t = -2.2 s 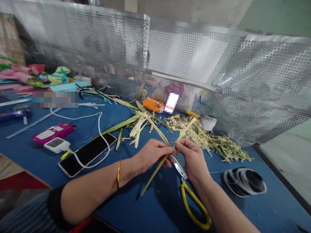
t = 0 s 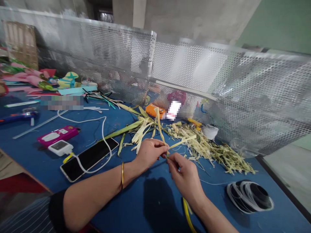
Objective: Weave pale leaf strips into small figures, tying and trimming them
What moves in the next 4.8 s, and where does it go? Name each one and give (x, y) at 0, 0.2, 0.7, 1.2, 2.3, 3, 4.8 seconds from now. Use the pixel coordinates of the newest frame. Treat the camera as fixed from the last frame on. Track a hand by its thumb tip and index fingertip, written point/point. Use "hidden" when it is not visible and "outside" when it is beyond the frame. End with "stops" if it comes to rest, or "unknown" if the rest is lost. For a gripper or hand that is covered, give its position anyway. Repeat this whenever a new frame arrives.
woven pale leaf strip figure: (167, 150) (167, 149) (174, 154) (172, 152) (168, 146) (177, 148) (172, 160)
left hand: (170, 147)/(170, 150) (170, 146)/(170, 149) (176, 156)/(176, 159) (173, 151)/(173, 153) (169, 141)/(171, 148) (173, 144)/(170, 142) (178, 161)/(177, 165)
right hand: (169, 159)/(171, 169) (168, 156)/(169, 167) (176, 149)/(178, 157) (177, 148)/(177, 158) (173, 155)/(177, 165) (185, 149)/(181, 151) unknown

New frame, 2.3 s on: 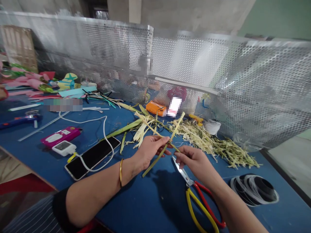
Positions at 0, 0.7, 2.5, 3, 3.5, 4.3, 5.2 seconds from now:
woven pale leaf strip figure: (170, 142) (178, 144) (174, 156) (175, 156) (174, 152) (170, 147) (173, 151)
left hand: (170, 138)/(173, 144) (174, 140)/(171, 138) (180, 157)/(179, 160) (180, 156)/(179, 160) (177, 152)/(176, 156) (172, 145)/(173, 149) (176, 149)/(176, 154)
right hand: (175, 151)/(179, 161) (186, 144)/(183, 147) unknown

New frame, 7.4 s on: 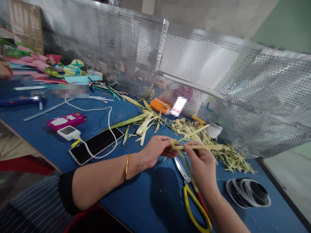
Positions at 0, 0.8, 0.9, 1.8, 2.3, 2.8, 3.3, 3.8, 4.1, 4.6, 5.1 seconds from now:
woven pale leaf strip figure: (173, 144) (178, 144) (176, 143) (178, 147) (175, 143) (174, 144) (175, 146) (175, 147) (175, 147) (176, 148) (177, 156)
left hand: (177, 141)/(179, 145) (180, 147)/(183, 146) (179, 145)/(180, 144) (180, 151)/(180, 149) (178, 145)/(179, 142) (174, 146)/(171, 142) (175, 150)/(172, 146) (176, 150)/(171, 146) (176, 150)/(171, 146) (177, 151)/(174, 146) (175, 157)/(177, 161)
right hand: (184, 145)/(183, 149) (182, 143)/(183, 150) (180, 144)/(181, 149) (184, 144)/(184, 152) (183, 149)/(182, 144) (191, 151)/(186, 151) (186, 149)/(189, 158) (188, 155)/(190, 161) (188, 157)/(190, 162) (182, 151)/(183, 156) (180, 149)/(179, 153)

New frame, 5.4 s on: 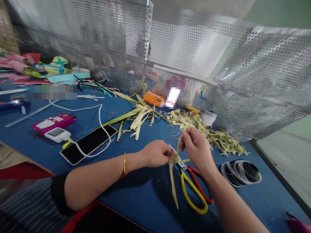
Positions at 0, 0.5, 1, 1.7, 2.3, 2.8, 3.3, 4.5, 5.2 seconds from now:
woven pale leaf strip figure: (174, 158) (175, 152) (170, 138) (165, 131) (166, 131) (165, 130) (167, 133) (174, 146) (173, 150)
left hand: (172, 160)/(177, 161) (178, 156)/(177, 159) (174, 141)/(170, 145) (171, 131)/(168, 135) (170, 132)/(170, 133) (167, 129)/(168, 131) (172, 135)/(165, 135) (180, 146)/(176, 152) (178, 154)/(171, 161)
right hand: (182, 132)/(183, 140) (184, 129)/(182, 135) (197, 126)/(195, 127) (183, 136)/(182, 140) (160, 144)/(158, 151) (163, 147)/(164, 154) (175, 139)/(174, 146) (176, 133)/(181, 143) (170, 141)/(172, 147)

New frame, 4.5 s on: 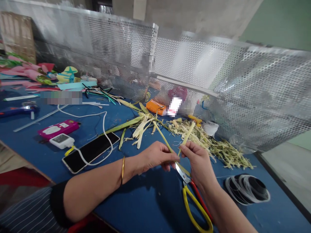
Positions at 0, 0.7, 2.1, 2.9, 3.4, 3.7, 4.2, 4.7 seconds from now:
woven pale leaf strip figure: (177, 157) (176, 161) (170, 142) (170, 142) (170, 143) (173, 152) (176, 158) (177, 163)
left hand: (183, 157)/(179, 163) (182, 165)/(174, 173) (173, 143)/(174, 141) (172, 143)/(171, 144) (173, 139)/(174, 146) (179, 150)/(174, 156) (179, 158)/(176, 163) (179, 166)/(178, 174)
right hand: (179, 144)/(184, 154) (173, 151)/(175, 157) (165, 155)/(164, 165) (176, 153)/(175, 162) (177, 148)/(177, 159) (178, 144)/(179, 151) (180, 144)/(183, 156) (175, 148)/(179, 156)

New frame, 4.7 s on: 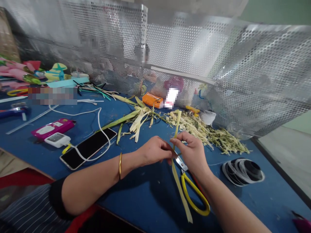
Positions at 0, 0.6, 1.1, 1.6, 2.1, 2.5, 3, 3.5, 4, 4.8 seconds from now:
woven pale leaf strip figure: (173, 153) (169, 140) (167, 138) (174, 120) (173, 120) (174, 122) (171, 120) (179, 131) (176, 123) (176, 119)
left hand: (176, 155)/(175, 163) (171, 136)/(171, 142) (169, 137)/(169, 139) (178, 119)/(178, 117) (178, 120)/(175, 118) (178, 122)/(176, 125) (174, 117)/(172, 120) (185, 130)/(181, 136) (179, 119)/(180, 125) (180, 122)/(181, 118)
right hand: (171, 139)/(175, 147) (177, 142)/(177, 146) (172, 141)/(173, 148) (169, 129)/(167, 136) (172, 127)/(171, 136) (182, 122)/(179, 127) (176, 124)/(171, 132) (185, 120)/(185, 126) (197, 118)/(193, 120) (173, 125)/(170, 137)

